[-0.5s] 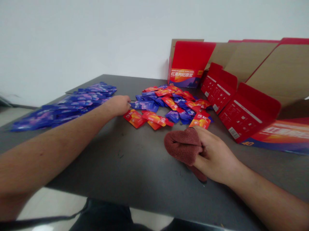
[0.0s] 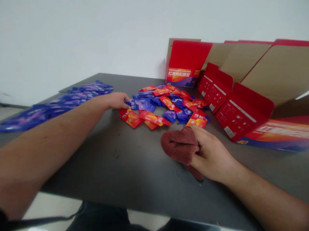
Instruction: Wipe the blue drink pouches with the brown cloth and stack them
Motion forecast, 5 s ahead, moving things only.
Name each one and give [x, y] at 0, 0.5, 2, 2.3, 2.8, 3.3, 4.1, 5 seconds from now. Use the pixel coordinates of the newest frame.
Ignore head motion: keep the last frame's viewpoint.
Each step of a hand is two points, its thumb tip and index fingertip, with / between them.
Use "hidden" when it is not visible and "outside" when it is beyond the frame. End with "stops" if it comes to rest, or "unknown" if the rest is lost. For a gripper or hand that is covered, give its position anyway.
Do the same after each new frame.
brown cloth: [180, 146] [179, 147] [180, 144] [192, 129] [169, 164] [168, 169] stops
blue drink pouch: [141, 104] [125, 88] [165, 137] [168, 138] [168, 140] stops
left hand: [130, 108]/[128, 105] [121, 82]/[121, 80] [163, 129]/[159, 134] [163, 130]/[158, 134] [165, 135]/[160, 139] stops
right hand: [185, 150]/[186, 149] [184, 152]/[187, 152] [174, 144]/[170, 130] [189, 133]/[192, 130] [175, 159]/[169, 150] [175, 159]/[168, 153] [176, 159]/[168, 153] [177, 161]/[168, 154]

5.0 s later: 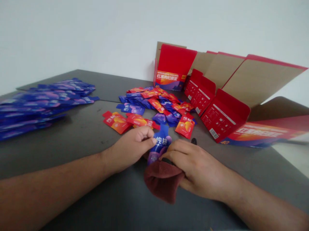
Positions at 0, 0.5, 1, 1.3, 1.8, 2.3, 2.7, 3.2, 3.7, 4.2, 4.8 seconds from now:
brown cloth: [163, 180] [165, 164] [167, 158] [164, 167] [166, 159] [166, 161] [165, 161] [164, 177] [164, 171] [164, 163] [162, 164]
right hand: [171, 169]/[161, 163] [173, 162]/[167, 156] [174, 159]/[173, 154] [171, 163]/[166, 156] [174, 159]/[171, 153] [173, 160]/[170, 156] [173, 161]/[170, 156] [171, 168]/[164, 162] [171, 166]/[165, 160] [177, 164]/[172, 160] [174, 164]/[170, 160]

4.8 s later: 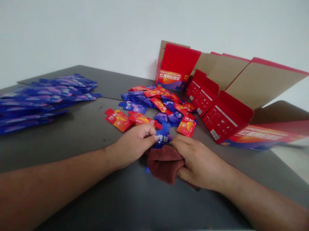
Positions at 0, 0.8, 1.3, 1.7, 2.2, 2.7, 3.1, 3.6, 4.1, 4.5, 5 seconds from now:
brown cloth: [165, 163] [167, 160] [168, 153] [167, 156] [165, 163] [164, 172] [164, 167] [165, 166] [166, 161] [168, 155] [170, 147]
blue drink pouch: [160, 142] [161, 143] [159, 149] [160, 149] [161, 144] [160, 145] [160, 144] [160, 144] [160, 145] [159, 151] [159, 155]
right hand: [177, 163]/[173, 159] [176, 158]/[171, 152] [177, 155]/[173, 150] [176, 157]/[173, 151] [175, 160]/[169, 154] [173, 165]/[165, 158] [174, 163]/[168, 156] [175, 162]/[169, 156] [175, 159]/[172, 153] [177, 155]/[174, 150] [179, 151]/[177, 147]

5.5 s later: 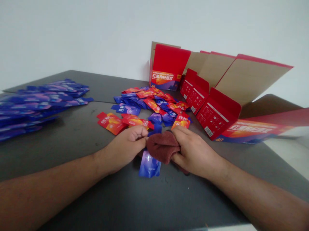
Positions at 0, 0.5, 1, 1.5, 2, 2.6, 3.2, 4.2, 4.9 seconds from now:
brown cloth: [163, 146] [159, 160] [158, 168] [159, 161] [161, 153] [159, 162] [159, 160] [160, 156] [159, 160]
blue drink pouch: [152, 157] [152, 145] [153, 146] [153, 144] [151, 152] [153, 145] [153, 145] [151, 153] [153, 146]
right hand: [173, 150]/[171, 146] [170, 157]/[165, 154] [169, 161]/[164, 158] [169, 158]/[165, 154] [171, 155]/[167, 150] [169, 158]/[165, 154] [169, 158]/[165, 153] [170, 155]/[167, 150] [169, 158]/[165, 153]

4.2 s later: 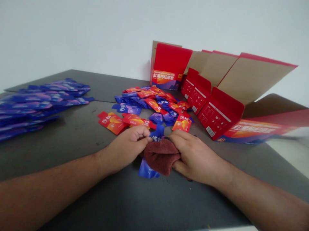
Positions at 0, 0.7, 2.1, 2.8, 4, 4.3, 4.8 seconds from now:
brown cloth: [162, 156] [161, 160] [161, 157] [161, 158] [165, 148] [166, 149] [169, 141]
blue drink pouch: [153, 153] [154, 146] [153, 152] [152, 152] [152, 159] [151, 166] [153, 162]
left hand: [152, 138]/[147, 143] [152, 138]/[148, 143] [153, 138]/[147, 144] [152, 138]/[147, 144] [154, 140]/[149, 146] [157, 145]/[154, 149] [156, 144]/[153, 148]
right hand: [171, 155]/[168, 150] [171, 158]/[166, 153] [171, 156]/[168, 152] [172, 157]/[168, 152] [175, 150]/[174, 146] [176, 149]/[175, 145] [177, 147]/[175, 142]

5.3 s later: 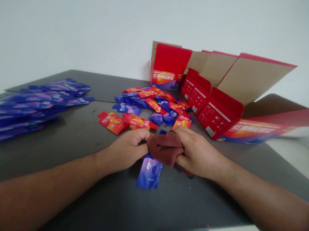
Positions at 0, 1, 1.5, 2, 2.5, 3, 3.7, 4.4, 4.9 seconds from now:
brown cloth: [165, 148] [167, 144] [165, 150] [162, 160] [165, 148] [167, 143] [162, 165] [159, 173] [158, 185]
blue drink pouch: [152, 164] [152, 161] [151, 164] [151, 159] [151, 161] [152, 160] [151, 158] [153, 148] [152, 149]
left hand: [156, 145]/[154, 148] [158, 143]/[154, 148] [157, 145]/[151, 149] [153, 143]/[149, 149] [156, 143]/[152, 148] [157, 142]/[154, 147] [153, 143]/[150, 148] [153, 139]/[148, 144] [151, 136]/[145, 142]
right hand: [176, 150]/[175, 147] [177, 149]/[174, 144] [174, 153]/[172, 149] [173, 158]/[169, 154] [175, 151]/[173, 147] [176, 149]/[173, 144] [172, 161]/[166, 157] [166, 167]/[160, 162] [164, 175]/[157, 167]

